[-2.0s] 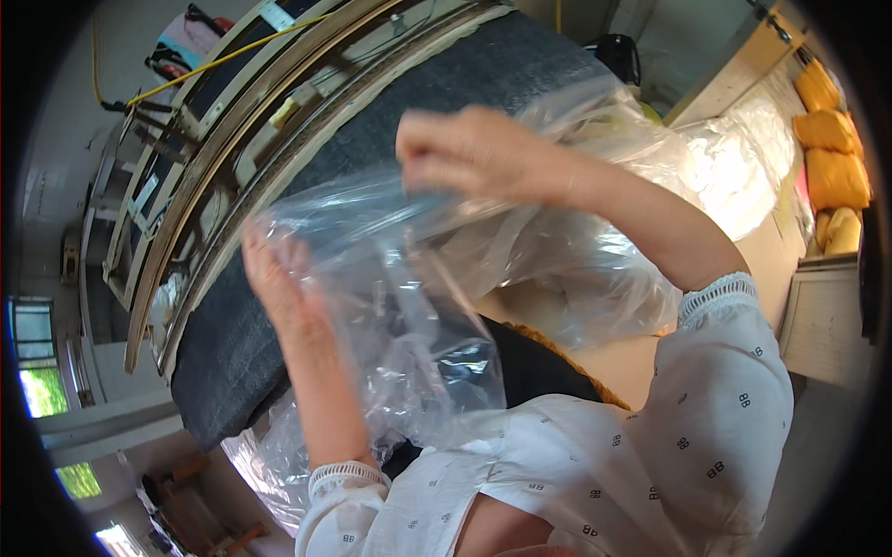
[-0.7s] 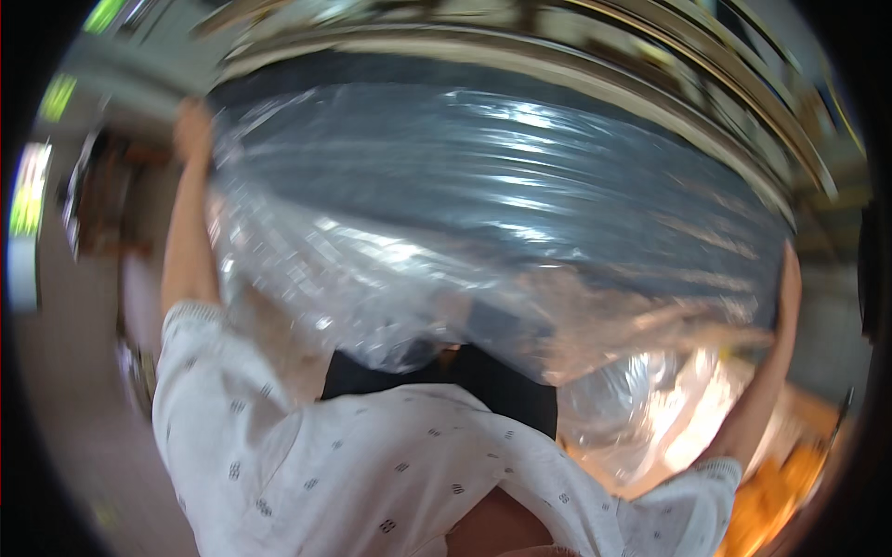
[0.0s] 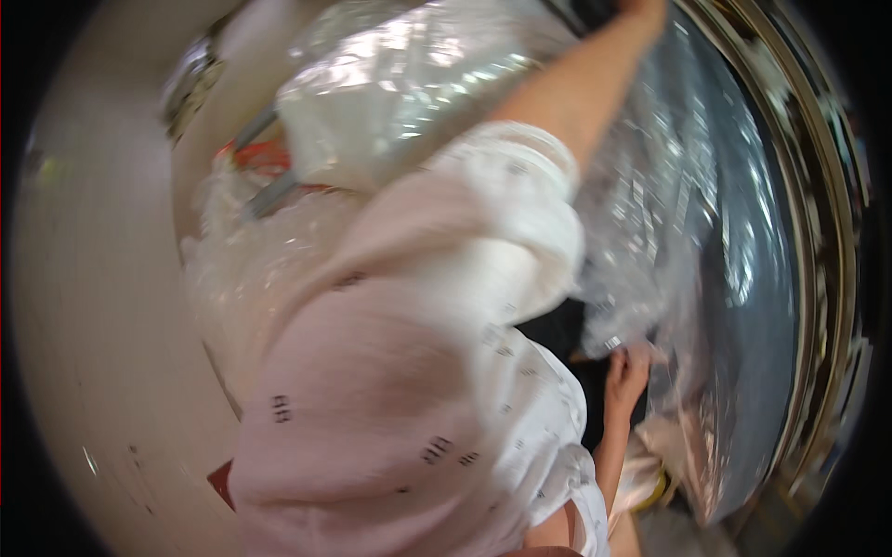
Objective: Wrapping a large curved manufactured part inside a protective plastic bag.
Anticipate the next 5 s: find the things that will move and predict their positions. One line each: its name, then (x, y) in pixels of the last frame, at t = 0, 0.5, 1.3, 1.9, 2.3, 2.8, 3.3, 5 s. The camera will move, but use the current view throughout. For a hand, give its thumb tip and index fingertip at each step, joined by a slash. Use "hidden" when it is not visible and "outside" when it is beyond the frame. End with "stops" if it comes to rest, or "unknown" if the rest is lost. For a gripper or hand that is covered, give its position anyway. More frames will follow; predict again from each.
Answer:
large clear plastic bag: (683, 237) (701, 245) (734, 336) (700, 354) (696, 342) (703, 325) (629, 264) (679, 331)
right hand: (619, 361)/(638, 344) (715, 410)/(715, 384) (693, 536)/(691, 527) (714, 500)/(720, 500) (748, 451)/(761, 466) (770, 452)/(773, 443) (764, 393)/(778, 391) (751, 404)/(755, 406)

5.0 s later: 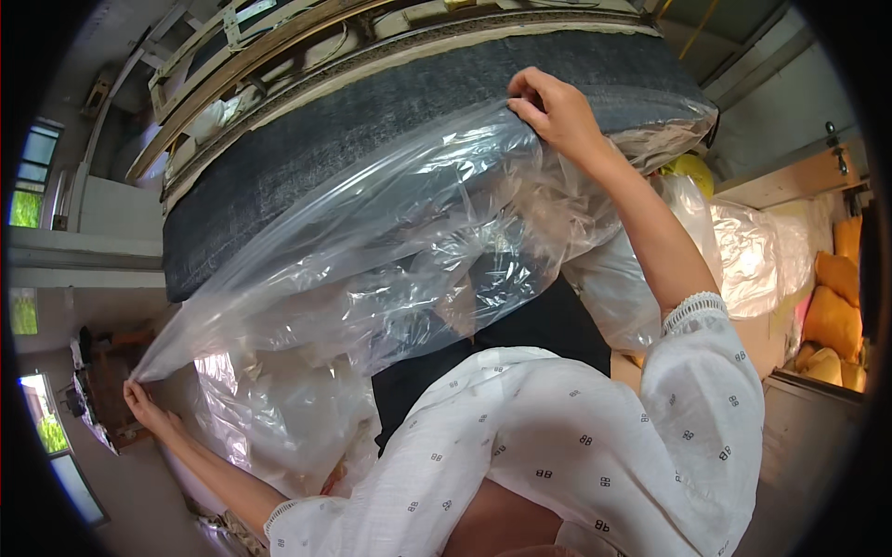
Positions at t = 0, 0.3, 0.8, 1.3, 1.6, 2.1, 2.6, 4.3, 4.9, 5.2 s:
large clear plastic bag: (425, 237) (383, 189) (405, 175) (415, 165) (408, 163) (419, 188) (455, 195) (472, 214) (458, 177) (439, 175)
left hand: (128, 385)/(127, 378) (129, 339)/(127, 328) (174, 190)/(176, 191) (175, 186)/(176, 195) (147, 213)/(159, 209) (115, 288)/(115, 292) (416, 119)/(402, 113) (224, 162)/(218, 167) (210, 200)/(209, 206) (212, 200)/(211, 206)
right hand: (518, 104)/(523, 96) outside (576, 11)/(580, 12) (583, 12)/(603, 15) (597, 1)/(606, 15) (638, 86)/(637, 88) (614, 113)/(611, 79) (691, 186)/(684, 176) (639, 153)/(628, 124) (603, 41)/(582, 25)

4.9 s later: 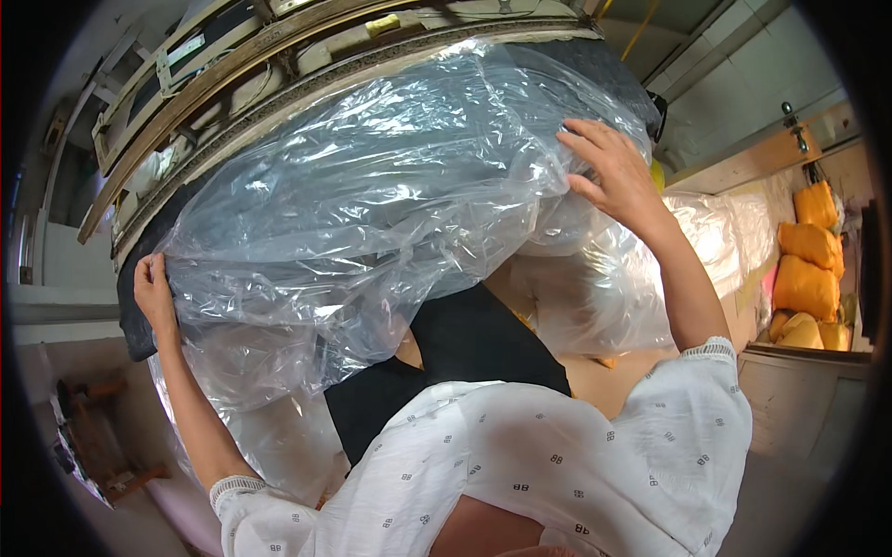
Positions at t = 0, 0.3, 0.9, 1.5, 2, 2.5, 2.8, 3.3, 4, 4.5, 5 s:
large clear plastic bag: (390, 216) (377, 207) (384, 212) (362, 222) (336, 257) (342, 261) (337, 253) (339, 244) (353, 211) (361, 210) (346, 200)
left hand: (157, 255)/(156, 260) (158, 256)/(158, 260) (158, 260)/(158, 266) (350, 226)/(340, 204) (456, 255)/(439, 201) (447, 257)/(451, 192) (441, 263)/(451, 195) (343, 117)/(352, 121) (352, 57)/(338, 71) (345, 58)/(336, 85) (328, 69)/(334, 79)
right hand: (580, 168)/(566, 139) (536, 53)/(513, 38) (499, 53)/(514, 35) (499, 135)/(477, 134) (471, 213)/(459, 199) (480, 184)/(465, 169) (476, 179)/(457, 173) (405, 36)/(405, 40) (425, 36)/(439, 33) (450, 20)/(464, 26) (481, 44)/(463, 54)

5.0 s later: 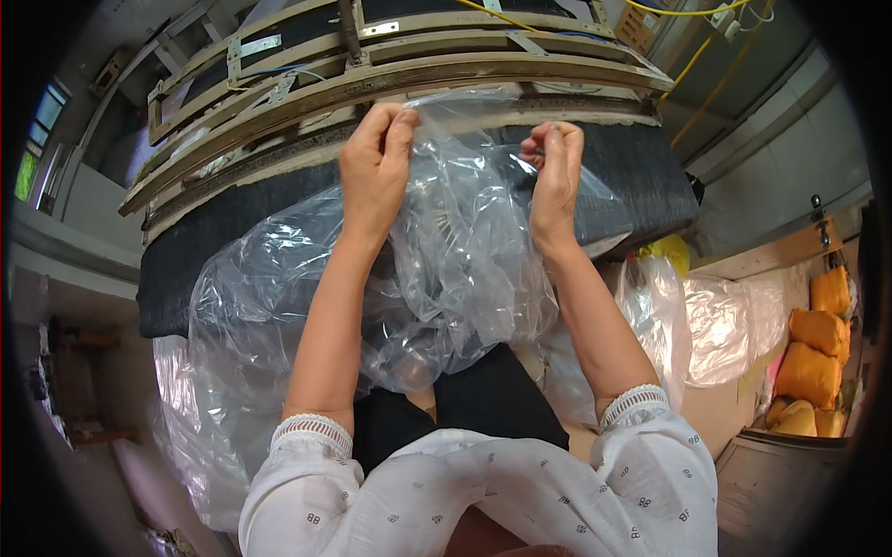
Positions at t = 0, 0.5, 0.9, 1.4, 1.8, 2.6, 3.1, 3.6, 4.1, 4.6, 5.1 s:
large clear plastic bag: (404, 251) (339, 315) (355, 320) (383, 302) (409, 289) (459, 283) (436, 278) (424, 295) (438, 308) (428, 312) (438, 311)
left hand: (411, 119)/(413, 128) (461, 269)/(460, 257) (207, 322)/(198, 311) (184, 267)/(184, 268) (187, 255)/(187, 257) (180, 261)/(178, 262) (177, 259)/(177, 260) (140, 320)/(139, 315) (162, 392)/(164, 391) (172, 409)/(172, 402) (217, 416)/(219, 417)
right hand: (557, 126)/(536, 130) (566, 166)/(552, 169) (593, 186)/(568, 194) (555, 181)/(533, 195) (535, 198)/(525, 228) (655, 218)/(635, 224) (585, 237)/(590, 244) (576, 192)/(579, 187) (567, 180)/(573, 175) (561, 174)/(564, 167) (553, 164)/(559, 155)

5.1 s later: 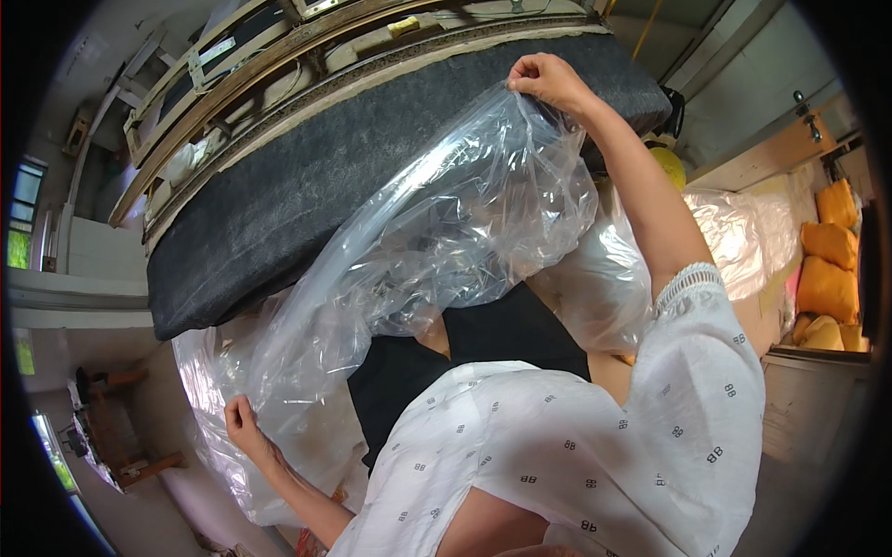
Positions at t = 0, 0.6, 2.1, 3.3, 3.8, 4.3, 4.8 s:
large clear plastic bag: (425, 244) (366, 210) (365, 206) (383, 335) (489, 242) (447, 212) (389, 204)
left hand: (238, 400)/(240, 401) (181, 216)/(182, 217) (139, 288)/(144, 289) (342, 386)/(341, 376) (146, 308)/(136, 282) (148, 347)/(147, 344) (143, 302)/(138, 306)
right hand: (511, 88)/(516, 80) (519, 33)/(522, 33) (518, 70)/(512, 77) (423, 239)/(399, 256) (842, 214)/(841, 198) (620, 72)/(631, 54) (615, 73)/(620, 63)

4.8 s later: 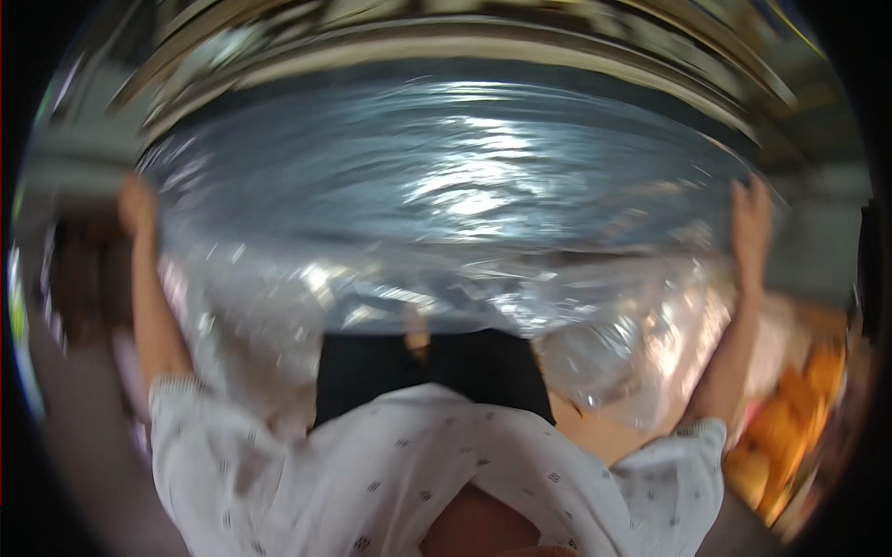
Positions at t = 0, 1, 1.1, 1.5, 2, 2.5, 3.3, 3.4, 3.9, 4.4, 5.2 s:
large clear plastic bag: (446, 202) (403, 205) (405, 202) (376, 227) (435, 224) (431, 190) (512, 240) (518, 245) (464, 179) (475, 210) (465, 258)
left hand: (140, 177)/(135, 178) (168, 123)/(173, 122) (169, 122)/(174, 121) (170, 126)/(172, 122) (165, 124)/(167, 122) (158, 126)/(159, 124) (161, 125)/(163, 124) (158, 133)/(158, 132) (158, 133)/(159, 131) (150, 141)/(151, 140) (99, 260)/(100, 250)
right hand: (743, 188)/(752, 178) (522, 248)/(535, 235) (528, 245)/(540, 235) (724, 261)/(721, 240) (612, 293)/(634, 289) (633, 313)/(643, 302) (795, 332)/(791, 321) (814, 405)/(830, 411) (682, 286)/(710, 231) (733, 211)/(729, 208) (693, 221)/(697, 223)

